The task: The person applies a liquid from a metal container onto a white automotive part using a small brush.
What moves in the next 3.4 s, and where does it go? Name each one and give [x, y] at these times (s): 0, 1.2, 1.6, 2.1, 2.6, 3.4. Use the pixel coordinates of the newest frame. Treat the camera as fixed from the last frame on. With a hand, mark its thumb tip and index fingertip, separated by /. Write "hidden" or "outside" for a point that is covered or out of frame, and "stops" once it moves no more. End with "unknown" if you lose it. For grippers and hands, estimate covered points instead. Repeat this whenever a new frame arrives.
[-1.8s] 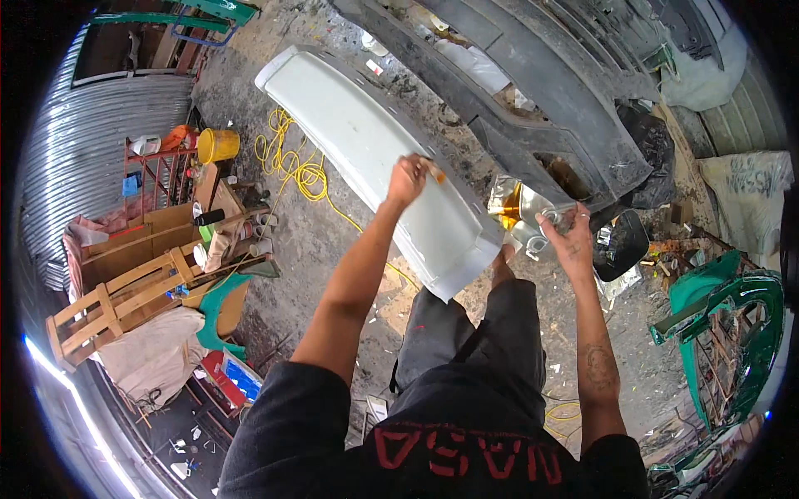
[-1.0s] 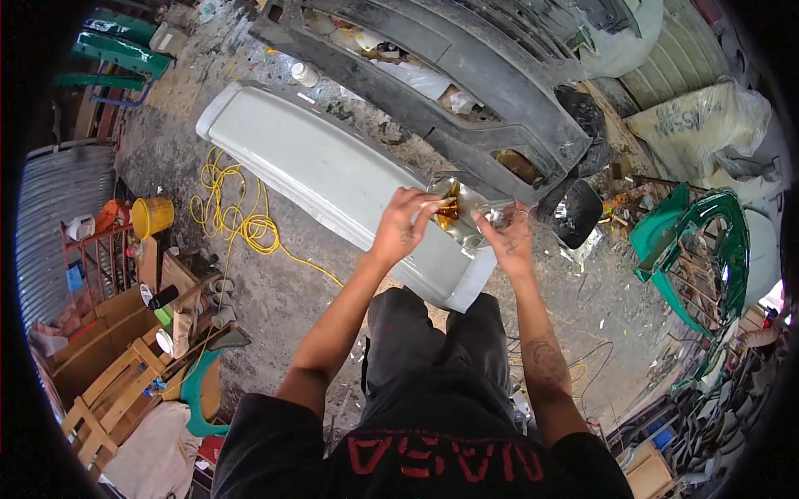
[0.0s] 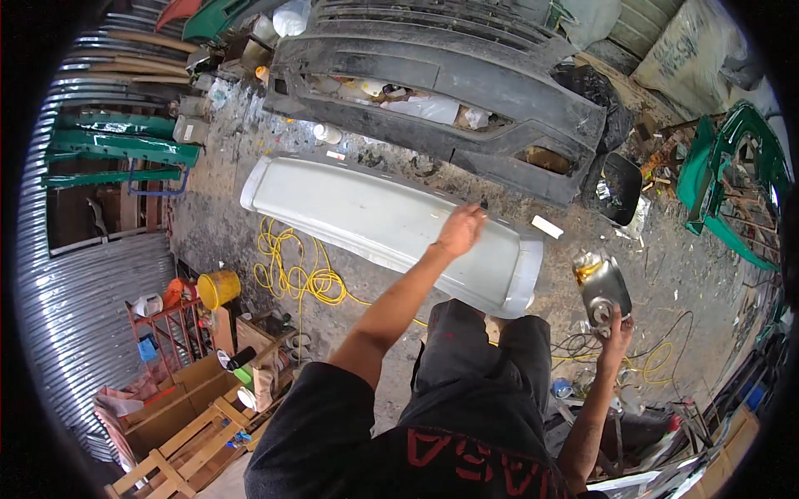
small paintbrush with orange bristles: [481, 208] [407, 178] [357, 157] [515, 208] [520, 212] [450, 194]
cut-open rectangular metal can: [602, 289] [592, 376] [582, 394] [547, 424] [535, 431] [587, 403]
left hand: [476, 212]/[475, 215] [401, 170]/[403, 171] [362, 158]/[361, 159] [517, 218]/[515, 217] [525, 214]/[519, 219] [446, 178]/[442, 182]
right hand: [619, 308]/[621, 307] [588, 405]/[599, 398] [585, 423]/[589, 412] [544, 455]/[546, 441] [532, 461]/[532, 447] [591, 432]/[590, 418]

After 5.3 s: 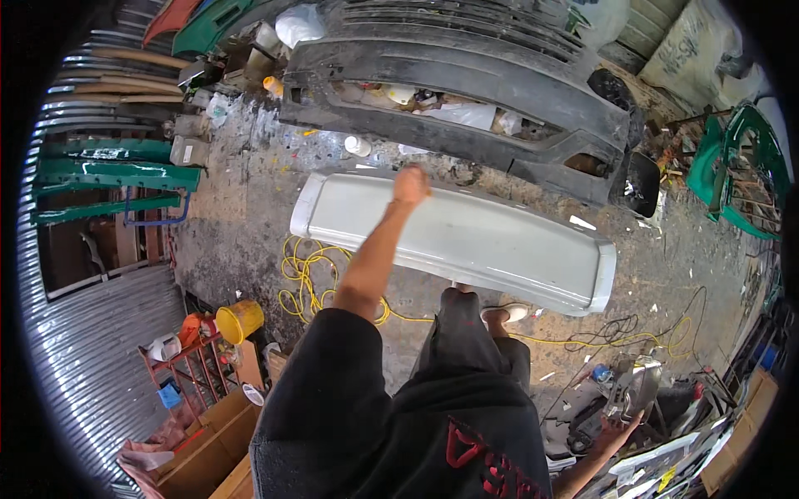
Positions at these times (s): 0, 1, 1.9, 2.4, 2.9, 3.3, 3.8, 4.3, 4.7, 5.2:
small paintbrush with orange bristles: [426, 188] [378, 176] [358, 177] [337, 173] [362, 179] [402, 187] [427, 200] [384, 202] [539, 240] [533, 243]
cut-open rectangular metal can: [634, 390] [636, 384] [637, 384] [638, 379] [639, 381] [640, 375] [640, 369] [638, 368] [638, 386] [653, 372]
left hand: [428, 176]/[423, 180] [373, 166]/[377, 167] [357, 176]/[363, 177] [335, 176]/[337, 172] [363, 176]/[369, 181] [405, 193]/[404, 188] [432, 199]/[435, 198] [392, 205]/[392, 199] [539, 248]/[543, 239] [531, 241]/[533, 238]
right hand: [634, 419]/[641, 409] [634, 414]/[644, 405] [636, 414]/[646, 404] [634, 408]/[646, 397] [637, 411]/[650, 400] [638, 406]/[651, 395] [643, 401]/[651, 391] [648, 397]/[646, 386] [648, 408]/[642, 397] [663, 394]/[658, 385]

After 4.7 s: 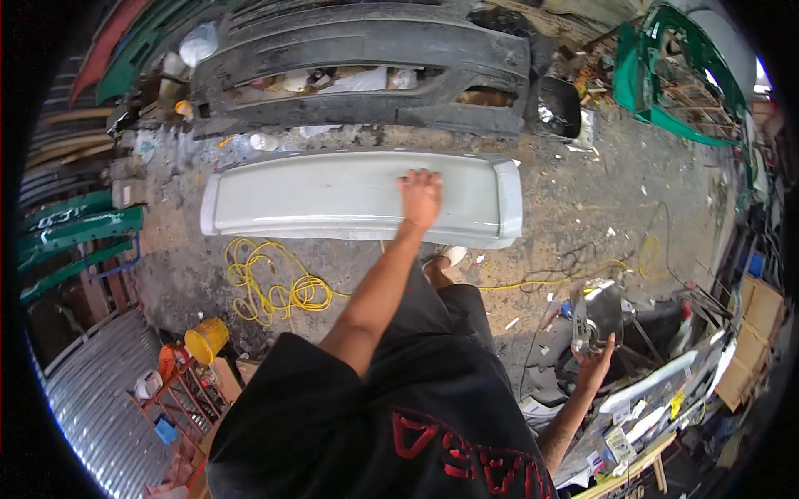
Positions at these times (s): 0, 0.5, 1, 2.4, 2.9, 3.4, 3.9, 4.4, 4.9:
small paintbrush with orange bristles: [432, 178] [424, 182] [472, 186] [282, 206] [307, 193] [264, 196] [367, 214] [338, 197] [292, 181]
cut-open rectangular metal can: [597, 317] [613, 299] [612, 302] [552, 243] [555, 277] [546, 312] [428, 231] [407, 219] [480, 241]
left hand: [435, 186]/[436, 177] [420, 180]/[424, 178] [464, 183]/[464, 181] [276, 201]/[280, 199] [312, 199]/[310, 188] [257, 194]/[260, 192] [363, 221]/[370, 213] [324, 192]/[332, 188] [295, 184]/[296, 187]
right hand: [613, 340]/[606, 329] [631, 322]/[623, 313] [630, 324]/[625, 311] [577, 271]/[579, 251] [581, 305]/[577, 289] [562, 344]/[563, 329] [438, 241]/[457, 238] [412, 225]/[445, 223] [498, 258]/[508, 257]

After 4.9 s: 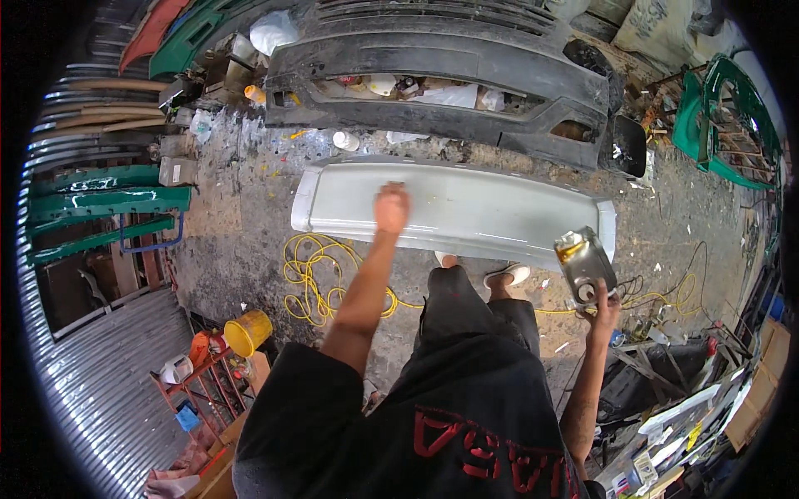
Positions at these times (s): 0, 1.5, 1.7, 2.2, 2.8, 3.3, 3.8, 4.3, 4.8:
small paintbrush with orange bristles: [399, 188] [430, 187] [520, 203] [418, 192] [452, 196] [401, 195] [478, 204] [488, 211] [433, 209]
cut-open rectangular metal can: [586, 268] [649, 301] [652, 302] [651, 306] [657, 290] [646, 284] [666, 272] [678, 245] [671, 233]
left hand: [403, 193]/[403, 195] [435, 188]/[434, 187] [520, 209]/[520, 204] [419, 193]/[421, 190] [448, 192]/[452, 193] [406, 197]/[404, 197] [472, 202]/[477, 199] [493, 218]/[493, 215] [430, 211]/[432, 209]
right hand: [603, 284]/[603, 284] [652, 331]/[664, 313] [656, 332]/[667, 316] [659, 331]/[665, 317] [659, 322]/[671, 302] [644, 320]/[666, 297] [678, 300]/[682, 285] [698, 257]/[690, 253] [693, 244]/[686, 241]

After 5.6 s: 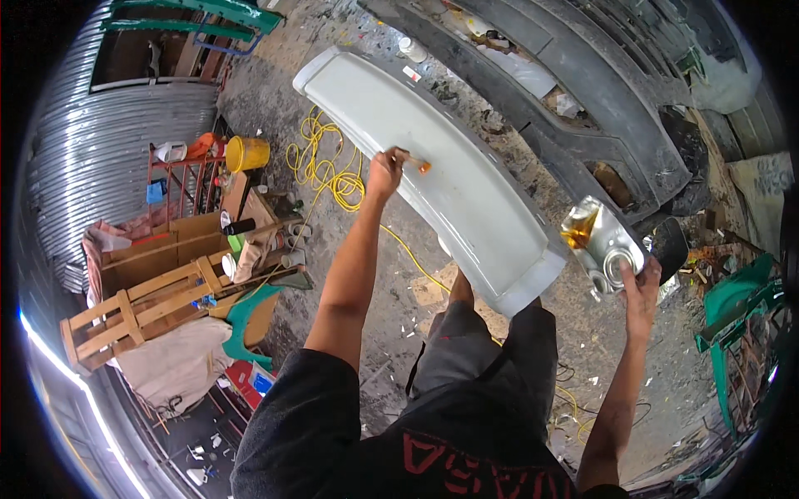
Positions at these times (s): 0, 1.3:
small paintbrush with orange bristles: [413, 160] [439, 207]
cut-open rectangular metal can: [604, 245] [529, 213]
left hand: [400, 157]/[406, 155] [427, 207]/[431, 203]
right hand: [626, 263]/[641, 250] [528, 216]/[566, 198]

